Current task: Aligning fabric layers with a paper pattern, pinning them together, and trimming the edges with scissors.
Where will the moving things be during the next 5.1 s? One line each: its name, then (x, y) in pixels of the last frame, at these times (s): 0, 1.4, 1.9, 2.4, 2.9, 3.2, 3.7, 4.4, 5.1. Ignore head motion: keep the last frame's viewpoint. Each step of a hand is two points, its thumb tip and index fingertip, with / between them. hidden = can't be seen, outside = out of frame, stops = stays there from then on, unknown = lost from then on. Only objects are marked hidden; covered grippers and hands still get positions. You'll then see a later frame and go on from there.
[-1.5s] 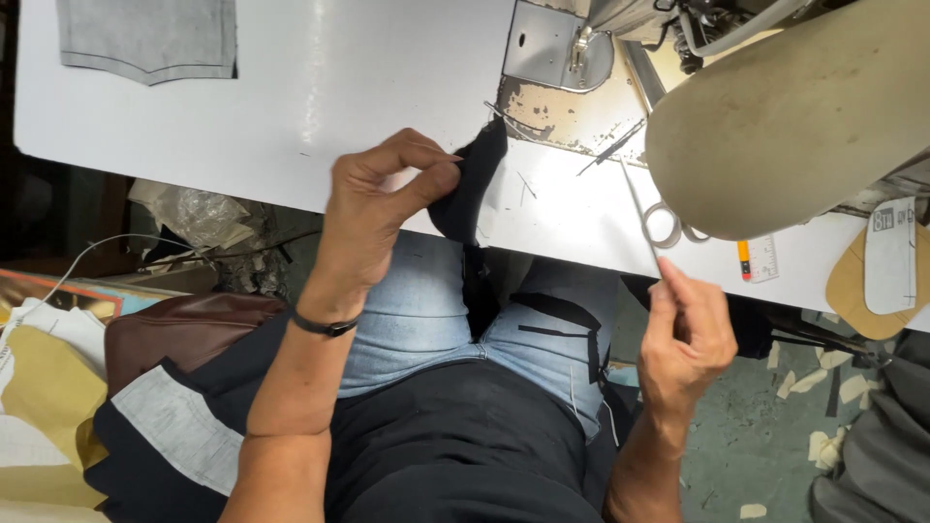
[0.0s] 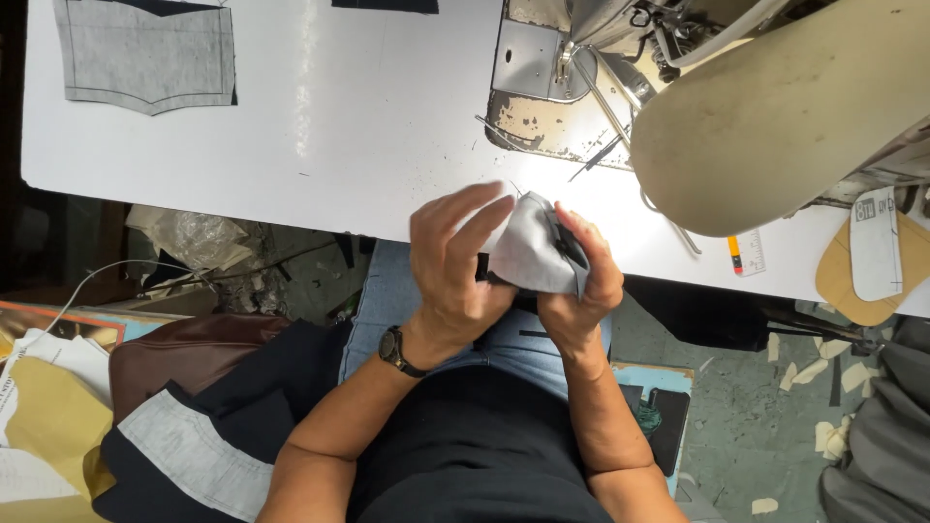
black fabric pocket flap: (538, 247) (540, 266) (544, 269) (556, 272) (554, 274) (556, 276) stops
left hand: (517, 223)/(508, 200) (561, 252)/(556, 239) (555, 238)/(549, 223) (539, 272)/(548, 272) (527, 273)/(536, 273) (524, 271)/(539, 270) (517, 270)/(536, 269) (522, 281)/(515, 286) (525, 273)/(519, 273)
right hand: (547, 238)/(563, 211) (547, 289)/(530, 236) (552, 275)/(535, 228) (539, 276)/(532, 258) (548, 276)/(535, 269) (539, 281)/(541, 274) (528, 283)/(535, 268) (531, 285)/(534, 265) (535, 281)/(551, 286)

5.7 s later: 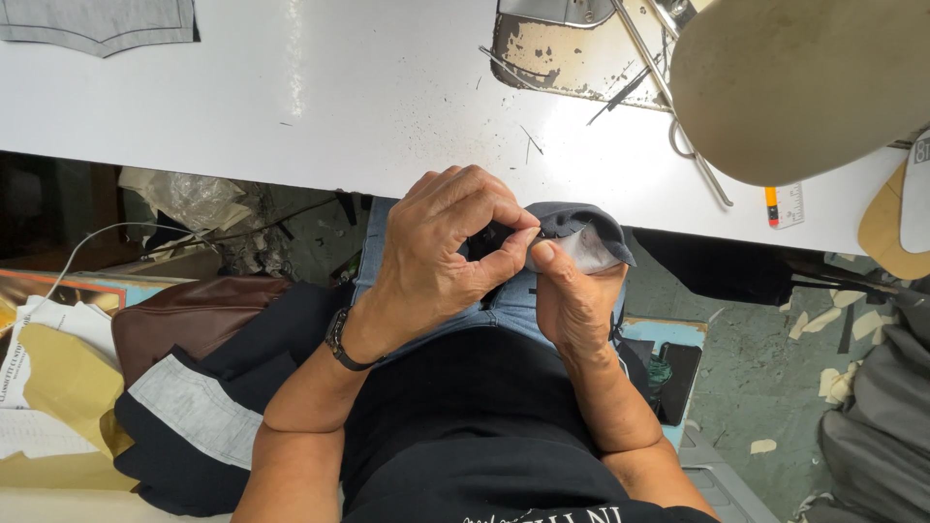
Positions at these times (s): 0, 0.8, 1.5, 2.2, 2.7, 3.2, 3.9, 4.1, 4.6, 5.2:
black fabric pocket flap: (575, 238) (567, 250) (596, 256) (537, 208) (530, 202) (546, 213) (568, 197) (566, 213) (536, 176) (522, 237)
left hand: (531, 224)/(525, 226) (559, 219)/(555, 224) (599, 299)/(590, 264) (519, 211)/(519, 202) (524, 214)/(517, 208) (541, 229)/(537, 231) (539, 229)/(535, 226) (542, 238)/(536, 232) (479, 178)/(478, 181) (505, 221)/(500, 185)
right hand: (538, 242)/(558, 228) (533, 270)/(542, 239) (561, 296)/(603, 230) (542, 246)/(521, 236) (533, 234)/(534, 233) (579, 191)/(570, 183) (539, 217)/(550, 196) (534, 226)/(542, 205) (565, 201)/(575, 203) (590, 260)/(551, 170)

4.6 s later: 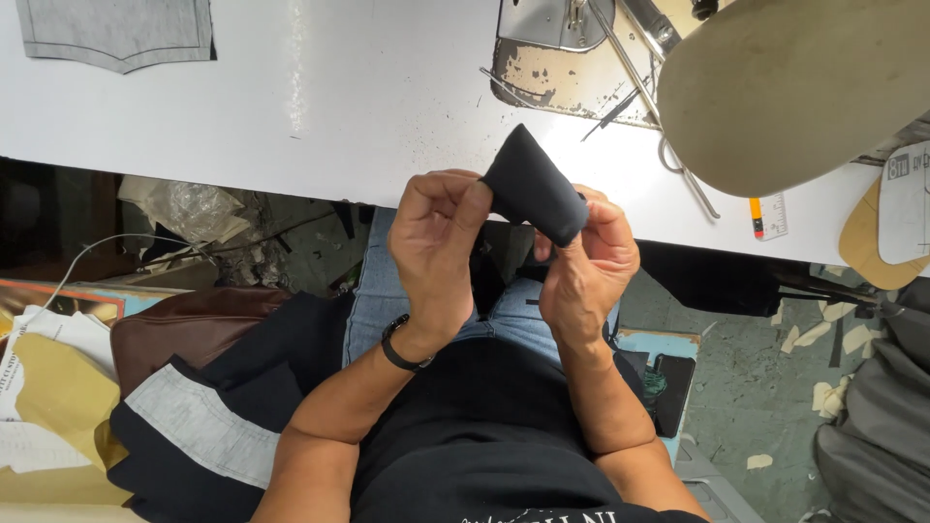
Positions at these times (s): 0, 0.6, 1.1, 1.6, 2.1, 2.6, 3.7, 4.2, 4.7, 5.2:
black fabric pocket flap: (533, 186) (520, 244) (524, 252) (526, 256) (524, 256) (515, 255) (504, 264) (511, 260) (514, 261) (511, 245)
left hand: (480, 188)/(478, 191) (504, 228)/(500, 194) (515, 246)/(516, 221) (529, 246)/(525, 241) (530, 253)/(521, 234) (512, 232)/(507, 226) (529, 245)/(527, 230) (515, 246)/(514, 236) (517, 250)/(514, 245) (511, 224)/(504, 226)
right hand: (561, 211)/(571, 212) (586, 265)/(547, 181) (536, 244)/(548, 227) (552, 231)/(545, 241) (544, 239)/(552, 237) (541, 236)/(553, 233) (511, 251)/(533, 200) (527, 244)/(552, 198) (517, 246)/(532, 216) (515, 236)/(541, 175)

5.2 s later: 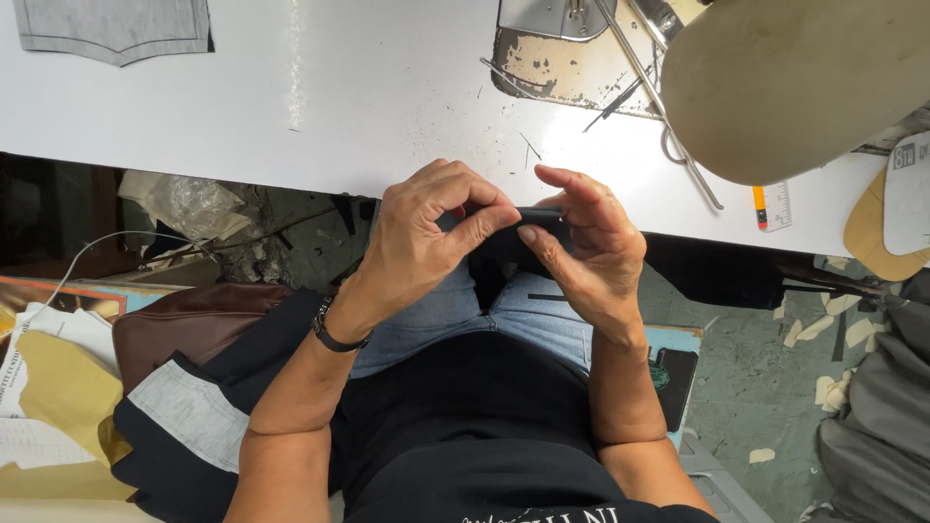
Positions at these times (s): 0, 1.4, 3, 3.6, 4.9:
black fabric pocket flap: (516, 235) (506, 235) (454, 202) hidden outside
grey interfaced pocket flap with stitch lines: (113, 28) (113, 28) (113, 28) (113, 28) (361, 67)
left hand: (517, 215)/(510, 216) (504, 223)/(487, 212) (446, 157)/(446, 159) unknown
right hand: (521, 227)/(547, 164) (532, 232)/(546, 212) (507, 170)/(505, 172) (529, 158)/(524, 152) (789, 195)/(772, 202)

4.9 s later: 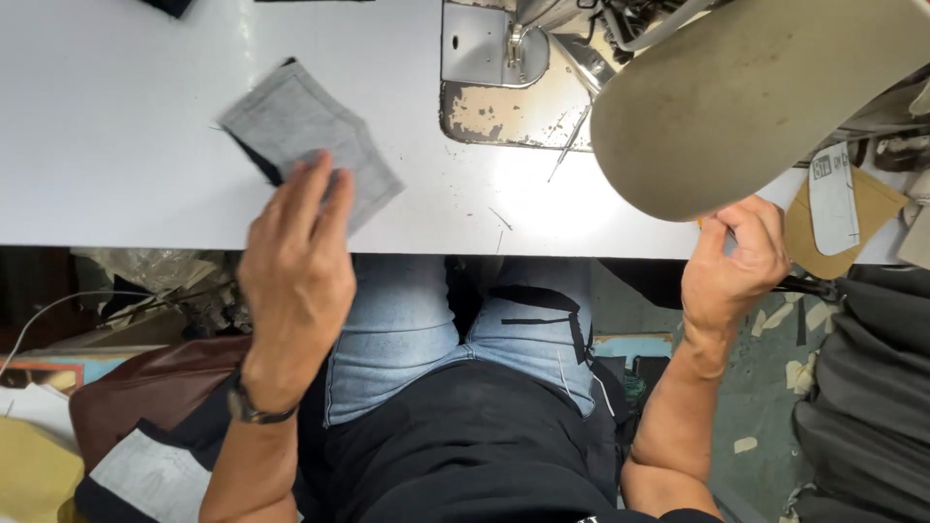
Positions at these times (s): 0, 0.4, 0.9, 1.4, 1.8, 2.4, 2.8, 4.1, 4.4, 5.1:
grey interfaced pocket flap with stitch lines: (310, 145) (360, 182) (358, 192) (367, 174) (371, 176) (375, 163) (374, 163) (377, 155) (377, 153) (381, 165)
large metal tailor's scissors: (596, 78) (596, 78) (596, 78) (611, 83) (596, 290) (537, 311) (539, 296) (532, 297) (531, 297) (525, 292)
left hand: (327, 212)/(339, 171) (394, 219)/(389, 193) (397, 226)/(389, 206) (409, 218)/(396, 194) (410, 223)/(394, 186) (415, 219)/(402, 178) (415, 221)/(402, 181) (417, 216)/(403, 175) (419, 216)/(403, 175) (421, 224)/(409, 186)
right hand: (725, 220)/(710, 227) (738, 239)/(727, 228) (647, 190)/(650, 178) (651, 183)/(678, 135) (640, 376)/(633, 361) (608, 365)/(574, 370) (581, 371)/(572, 354) (572, 380)/(565, 359) (564, 384)/(560, 364) (554, 379)/(555, 355)

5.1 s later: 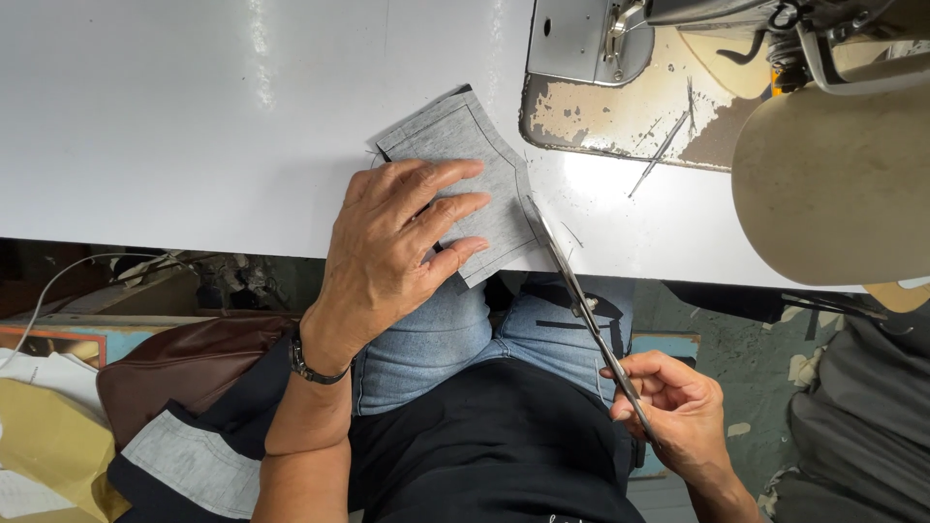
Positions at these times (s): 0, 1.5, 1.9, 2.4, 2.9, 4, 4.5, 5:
grey interfaced pocket flap with stitch lines: (461, 183) (461, 201) (458, 214) (467, 225) (466, 230) (445, 228) stops
large metal tailor's scissors: (586, 312) (581, 306) (580, 312) (580, 308) (573, 310) (561, 311) stops
left hand: (486, 239)/(480, 200) (491, 253)/(482, 218) (499, 256)/(485, 228) (501, 265)/(493, 238) (499, 266)/(495, 243) (457, 254)/(460, 236) stops
right hand: (607, 405)/(608, 378) (601, 394)/(603, 367) (596, 402)/(600, 373) (595, 395)/(598, 368) (585, 401)/(588, 373) stops

